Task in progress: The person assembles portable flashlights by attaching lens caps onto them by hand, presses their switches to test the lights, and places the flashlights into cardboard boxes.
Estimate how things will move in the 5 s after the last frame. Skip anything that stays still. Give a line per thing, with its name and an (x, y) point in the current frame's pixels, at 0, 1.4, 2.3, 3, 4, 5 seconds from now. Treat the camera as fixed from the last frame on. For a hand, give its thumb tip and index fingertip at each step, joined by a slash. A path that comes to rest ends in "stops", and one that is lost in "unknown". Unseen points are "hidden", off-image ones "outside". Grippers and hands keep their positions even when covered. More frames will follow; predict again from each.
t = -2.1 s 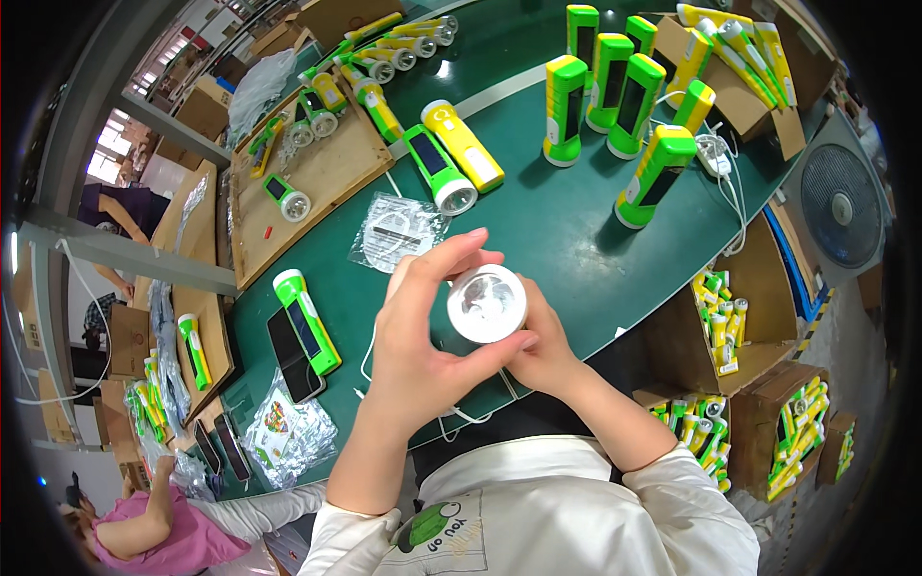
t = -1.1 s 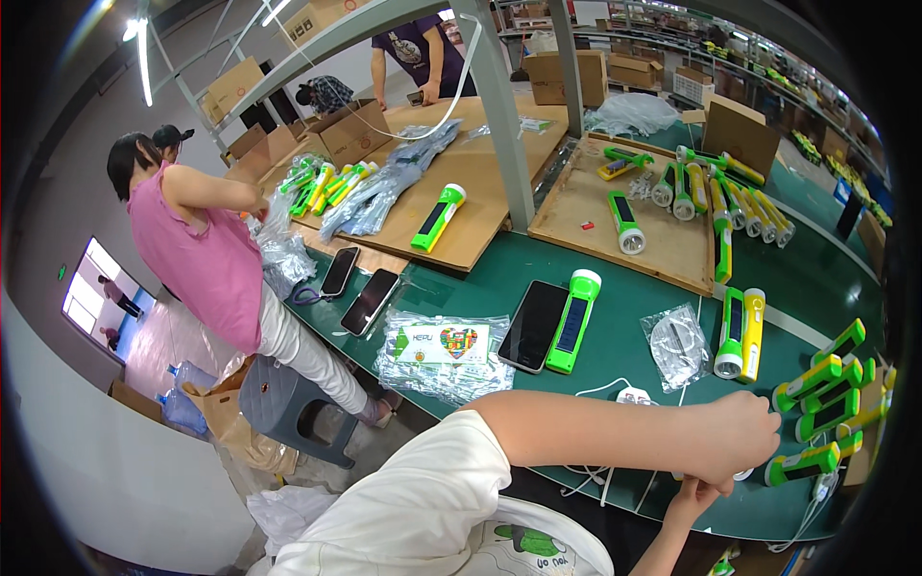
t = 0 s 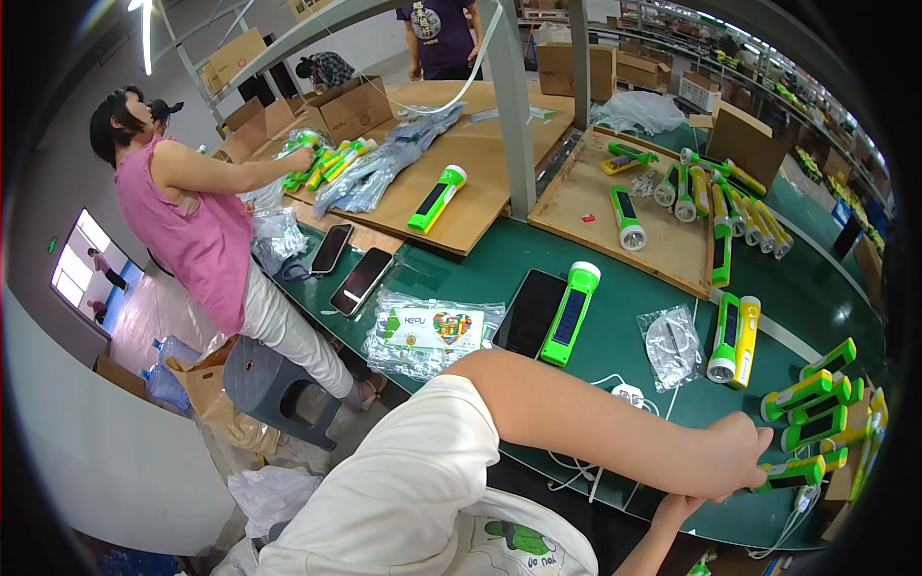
green and yellow flashlight: hidden (708, 461) (719, 492) (648, 468) (622, 460) (643, 461)
left hand: (715, 489)/(735, 472) (718, 468)/(770, 422) (731, 493)/(749, 478) (690, 450)/(718, 361) (626, 364)/(695, 370) (666, 440)/(692, 411)
right hand: (683, 467)/(702, 456) (683, 462)/(705, 446) (660, 466)/(690, 435) (594, 495)/(624, 466) (601, 527)/(579, 496) (659, 472)/(601, 452)

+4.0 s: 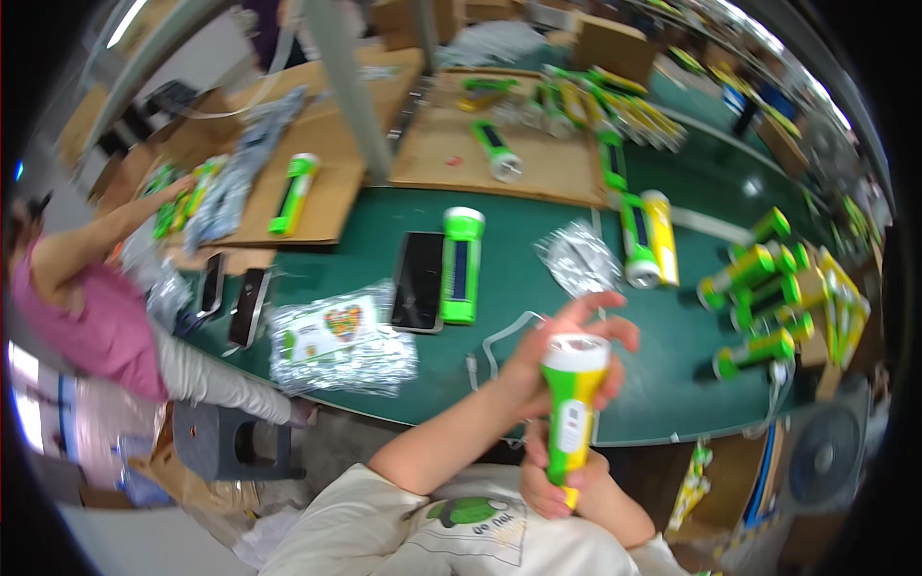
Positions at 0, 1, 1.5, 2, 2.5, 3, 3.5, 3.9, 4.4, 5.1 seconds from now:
green and yellow flashlight: (572, 410) (596, 400) (608, 434) (638, 372) (648, 384) (641, 391) (659, 390) (668, 385) (659, 316) (625, 311)
left hand: (538, 312)/(621, 291) (613, 374)/(632, 334) (626, 393)/(655, 369) (628, 436)/(643, 352) (601, 460)/(630, 452) (597, 476)/(617, 475) (604, 465)/(626, 438) (599, 454)/(613, 428) (610, 398)/(619, 329) (587, 369)/(601, 353)
right hand: (578, 481)/(542, 456) (618, 403)/(548, 401) (642, 396)/(583, 411) (676, 367)/(617, 351) (687, 358)/(630, 327) (678, 362)/(622, 335) (694, 369)/(655, 338) (710, 376)/(667, 344) (694, 287)/(660, 269) (641, 285)/(603, 286)

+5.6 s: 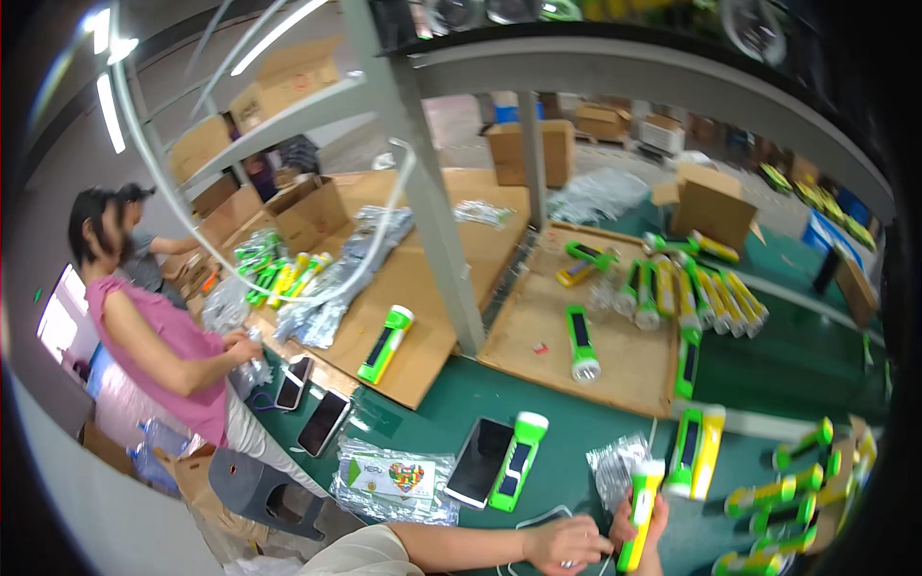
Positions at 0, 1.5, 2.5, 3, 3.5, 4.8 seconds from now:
green and yellow flashlight: (640, 514) (686, 482) outside outside outside outside
left hand: (582, 561)/(596, 554) (637, 546)/(640, 501) outside outside outside outside
right hand: (665, 491)/(631, 487) (735, 459)/(694, 446) outside/(727, 571) outside outside outside

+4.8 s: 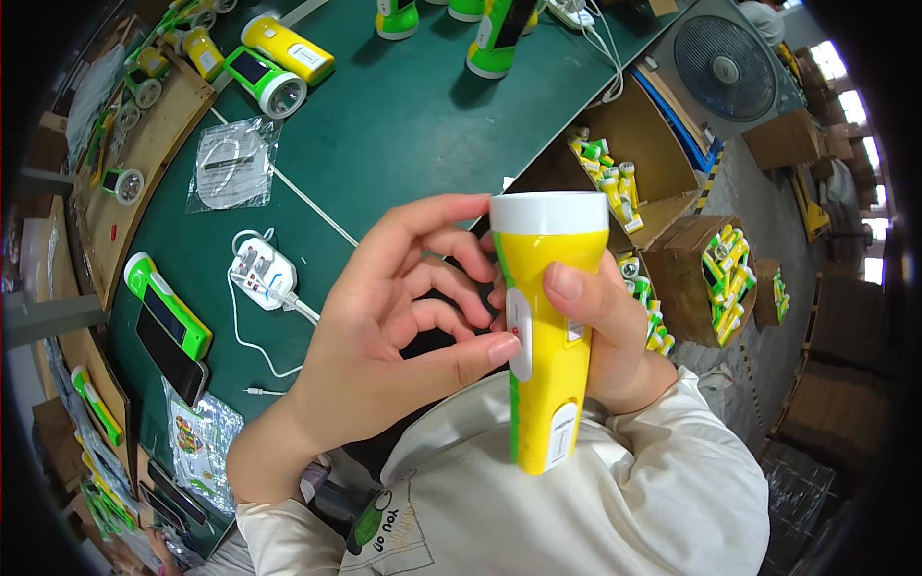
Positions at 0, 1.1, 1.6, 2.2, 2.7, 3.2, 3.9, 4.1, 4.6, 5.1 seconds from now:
green and yellow flashlight: (549, 328) (498, 291) (539, 242) (604, 247) (581, 254) (509, 333) (629, 306) (624, 316) (630, 311) hidden
left hand: (499, 357)/(477, 206) (464, 323)/(492, 253) (459, 281)/(468, 203) (440, 260)/(453, 209) (504, 291)/(494, 212) (485, 371)/(440, 288) (490, 326)/(495, 311) (512, 320)/(516, 308) (512, 307)/(514, 298) (475, 396)/(483, 357)
right hand: (551, 268)/(492, 229) (515, 318)/(507, 244) (545, 265)/(540, 211) (600, 270)/(612, 237) (570, 318)/(612, 225) (509, 400)/(524, 259) (617, 314)/(633, 306) (614, 329)/(628, 325) (625, 332)/(636, 331) (559, 248)/(557, 235)

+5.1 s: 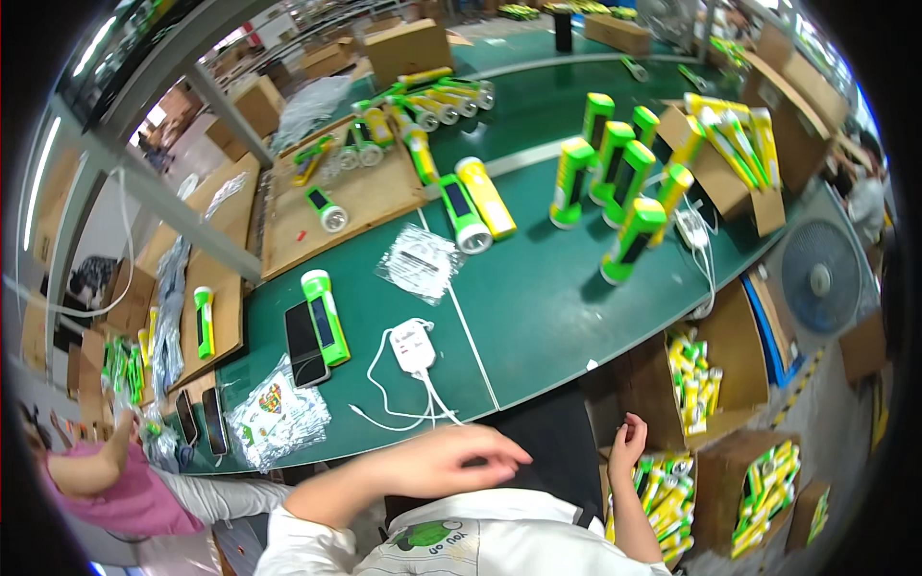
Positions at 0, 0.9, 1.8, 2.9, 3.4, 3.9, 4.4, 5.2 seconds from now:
green and yellow flashlight: (326, 209) (396, 213) (478, 373) (475, 377) (471, 378) (454, 346) (464, 341) (531, 367)
left hand: (505, 475)/(523, 458) (372, 259)/(365, 220) (453, 406)/(442, 357) (432, 401)/(435, 394) (459, 391)/(459, 406) (449, 366)/(458, 367) (481, 379)/(462, 278) (496, 396)/(503, 310)
right hand: (625, 427)/(628, 416) (557, 381)/(573, 358) (503, 423)/(601, 354) (512, 409)/(565, 401) (514, 434)/(520, 472) (492, 416)/(512, 362) (482, 404)/(519, 341) (518, 416)/(550, 365)

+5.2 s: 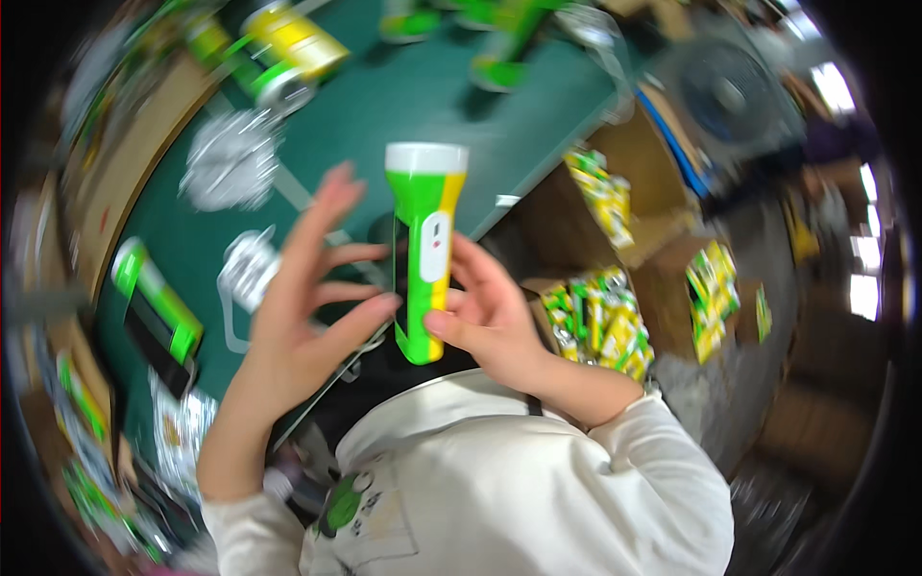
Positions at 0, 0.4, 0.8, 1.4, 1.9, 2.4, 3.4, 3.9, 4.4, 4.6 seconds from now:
green and yellow flashlight: (424, 249) (599, 320) (629, 345) (627, 341) (628, 348) hidden hidden hidden hidden hidden
green and yellow flashlight: (206, 40) (206, 40) (206, 40) (206, 40) (206, 40) (206, 40) (188, 21) (214, 125) (456, 279) (434, 338)
left hand: (390, 311)/(343, 179) (336, 284)/(340, 224) (364, 253)/(372, 221) (402, 279)/(410, 250) unknown
right hand: (432, 319)/(441, 227) (576, 321)/(590, 325) (608, 356)/(621, 354) (604, 350)/(622, 354) (556, 292)/(574, 284) (418, 240)/(430, 207) (421, 189)/(432, 167) (490, 213)/(500, 201) (487, 258)/(512, 131) (444, 317)/(461, 177)

